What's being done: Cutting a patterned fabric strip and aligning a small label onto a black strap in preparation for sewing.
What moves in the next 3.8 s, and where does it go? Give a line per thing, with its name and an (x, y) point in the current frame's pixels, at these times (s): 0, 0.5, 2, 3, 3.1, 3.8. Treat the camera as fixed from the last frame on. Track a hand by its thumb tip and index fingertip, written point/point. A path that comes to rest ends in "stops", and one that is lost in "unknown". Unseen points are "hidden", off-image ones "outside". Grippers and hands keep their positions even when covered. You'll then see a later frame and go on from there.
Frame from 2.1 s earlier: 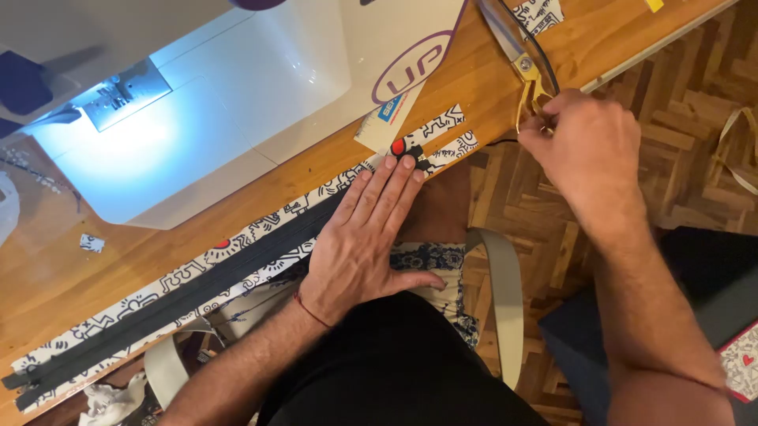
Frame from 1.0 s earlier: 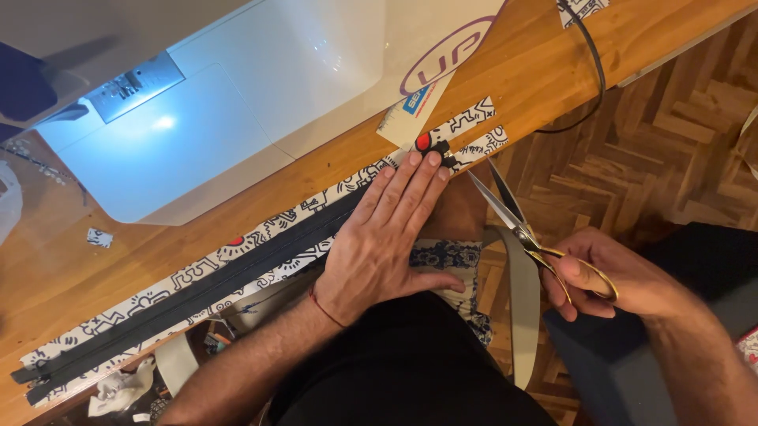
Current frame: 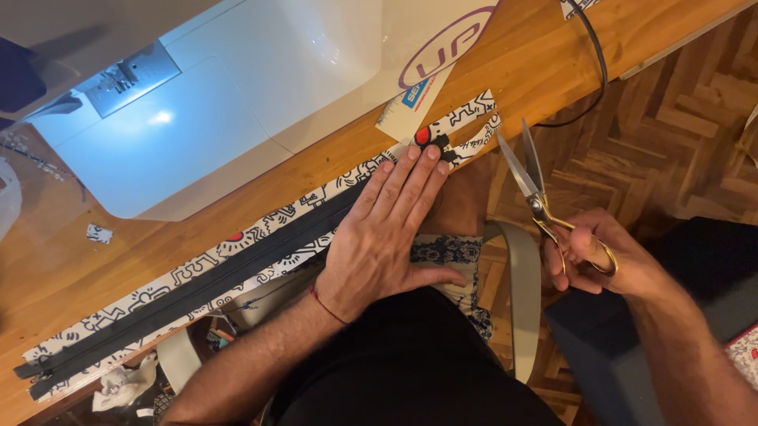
gold-handled scissors: (541, 213) (511, 218) (501, 208) (500, 231) (515, 268) (525, 227)
long black zipper: (237, 270) (238, 270) (241, 268) (235, 272) (230, 277) (223, 302)
patterned fabric strip: (246, 285) (248, 285) (250, 283) (245, 288) (240, 293) (237, 315)
patterned fabric strip with red hearts: (236, 241) (236, 243) (236, 241) (234, 244) (233, 247) (225, 270)
left hand: (472, 285)/(445, 163) (473, 285)/(446, 162) (472, 287)/(447, 163) (469, 291)/(444, 166) (468, 293)/(443, 169) (468, 311)/(449, 189)
right hand: (578, 239)/(556, 274) (540, 256)/(535, 278) (493, 243)/(510, 274) (505, 271)/(496, 285) (527, 306)/(525, 310) (496, 273)/(506, 277)

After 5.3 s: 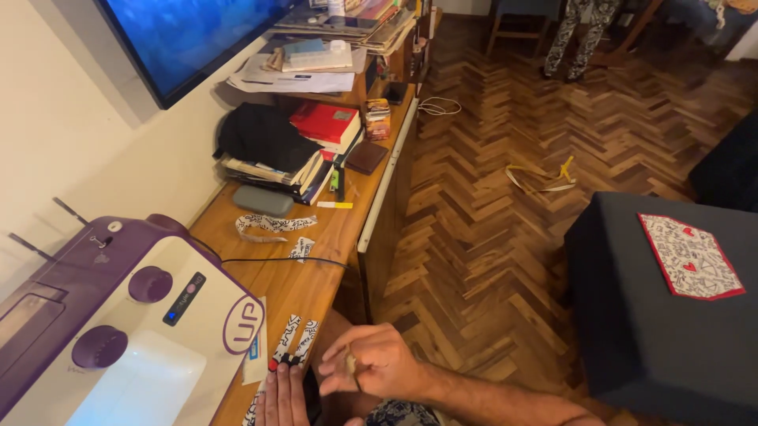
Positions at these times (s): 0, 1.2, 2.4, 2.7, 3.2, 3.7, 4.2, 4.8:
gold-handled scissors: (351, 364) (369, 363) (343, 353) stops
long black zipper: (270, 396) outside outside outside outside stops
patterned fabric strip: (298, 355) outside outside outside outside stops
patterned fabric strip with red hearts: (263, 388) outside outside outside outside stops
left hand: (296, 377)/(294, 366) (349, 411)/(278, 361) stops
right hand: (322, 393)/(330, 375) (380, 369)/(417, 391) (347, 362)/(395, 376) (344, 372)/(390, 383) (344, 379)/(387, 386) (345, 387)/(385, 388) (347, 386)/(387, 387) (350, 383)/(390, 386)

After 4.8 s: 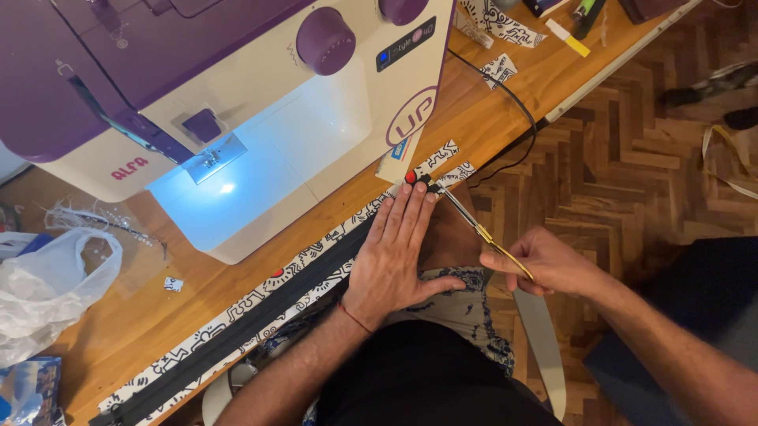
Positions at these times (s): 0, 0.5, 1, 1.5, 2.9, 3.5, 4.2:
long black zipper: (280, 298) (282, 300) (343, 267) (345, 261) (281, 297) stops
patterned fabric strip: (290, 310) (292, 313) (345, 282) (345, 279) (292, 309) stops
patterned fabric strip with red hearts: (277, 277) (279, 278) (333, 243) (335, 239) (280, 278) stops
left hand: (469, 290)/(432, 192) (470, 293)/(434, 194) (477, 295)/(447, 198) (474, 297)/(438, 203) (467, 286)/(431, 193) stops

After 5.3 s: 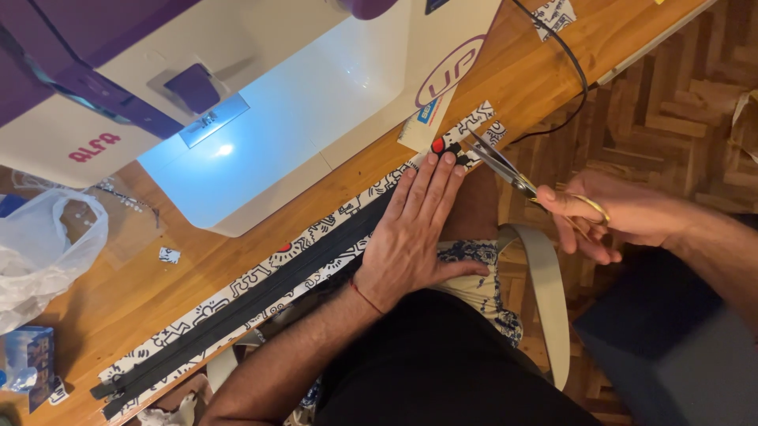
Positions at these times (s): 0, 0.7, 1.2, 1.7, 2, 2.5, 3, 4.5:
gold-handled scissors: (526, 187) hidden hidden hidden (201, 305) (75, 370) (60, 375) (95, 373)
long black zipper: (290, 273) (294, 275) (315, 252) (321, 239) (235, 327) (176, 351) (145, 367) (153, 359)
patterned fabric strip: (300, 286) (304, 288) (324, 266) (268, 329) (268, 329) (152, 374) (147, 379) (172, 359)
patterned fabric strip with red hearts: (285, 252) (301, 246) (326, 206) (286, 227) stops
left hand: (490, 275)/(460, 167) (479, 286)/(453, 180) (475, 276)/(456, 197) (376, 376)/(338, 331) (223, 412)/(145, 403) (217, 419)/(120, 394) outside/(100, 407) outside/(112, 412)

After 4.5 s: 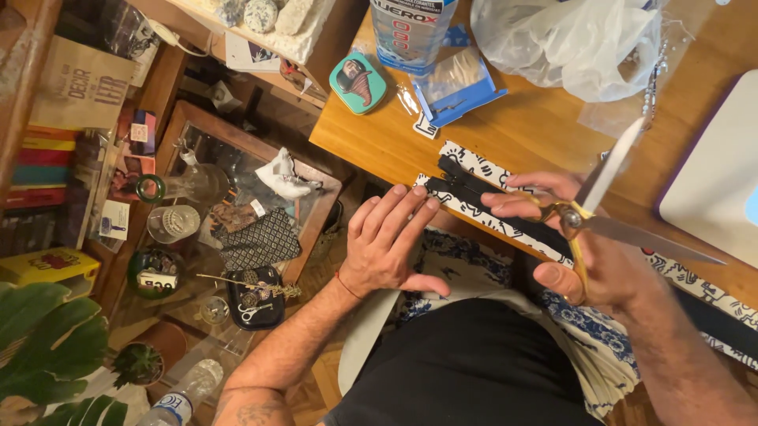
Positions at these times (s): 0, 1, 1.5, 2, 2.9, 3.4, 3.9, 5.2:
gold-handled scissors: (572, 218) (601, 344) (652, 352) (754, 409) (634, 316) (638, 316) (639, 317) outside
long black zipper: (628, 272) (618, 268) (604, 270) (638, 281) (606, 274) (610, 277) (616, 279) (682, 287)
patterned fabric strip: (533, 244) (616, 285) (616, 296) (639, 300) (599, 289) (603, 292) (609, 294) (673, 299)
patterned fabric strip with red hearts: (651, 258) (651, 258) (651, 258) (651, 258) (651, 258) (651, 258) (651, 258) (634, 248)
left hand: (452, 298)/(435, 205) (444, 195)/(457, 179) (449, 194)/(452, 187) (512, 277)/(517, 244) (548, 268)/(552, 223) (550, 269)/(551, 224) (553, 269)/(552, 223) outside
right hand: (535, 272)/(509, 192) (621, 339)/(664, 330) (679, 341)/(717, 341) (708, 370)/(737, 372) (578, 326)/(625, 260) (580, 327)/(630, 288) (583, 330)/(638, 300) outside

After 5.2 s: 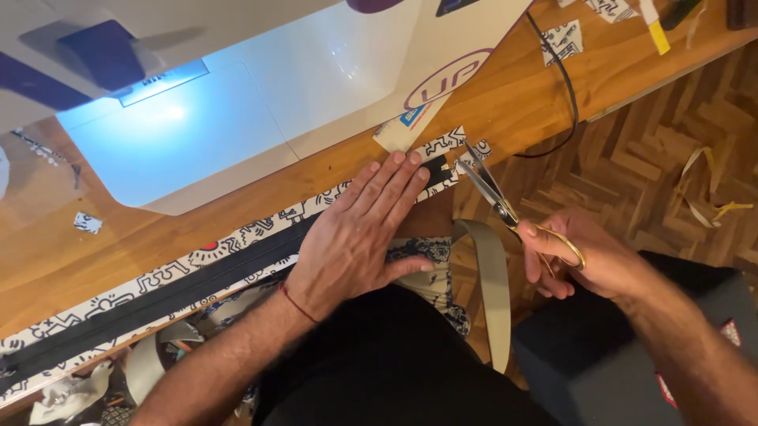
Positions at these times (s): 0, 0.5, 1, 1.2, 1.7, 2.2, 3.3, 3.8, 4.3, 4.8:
gold-handled scissors: (509, 215) (503, 211) (490, 197) (480, 194) (479, 191) (482, 194) (582, 138) (528, 57) hidden hidden
long black zipper: (225, 275) (229, 268) (227, 268) (226, 266) (226, 264) (226, 264) (218, 289) (234, 295) (219, 313) (183, 330)
patterned fabric strip: (235, 288) (236, 282) (234, 281) (233, 280) (233, 279) (233, 279) (227, 304) (244, 310) (230, 330) (194, 346)
left hand: (440, 273)/(425, 169) (440, 279)/(427, 166) (441, 283)/(428, 165) (440, 283)/(427, 164) (440, 282)/(427, 163) (442, 283)/(427, 163) (425, 342)/(425, 189) (350, 397)/(291, 412) (69, 424)/outside outside
right hand: (519, 231)/(533, 281) (509, 234)/(525, 275) (490, 226)/(504, 259) (473, 223)/(493, 256) (471, 222)/(490, 255) (472, 222)/(494, 256) (573, 191)/(576, 189) (522, 104)/(546, 92) (316, 278)/(307, 269) (304, 260)/(304, 270)

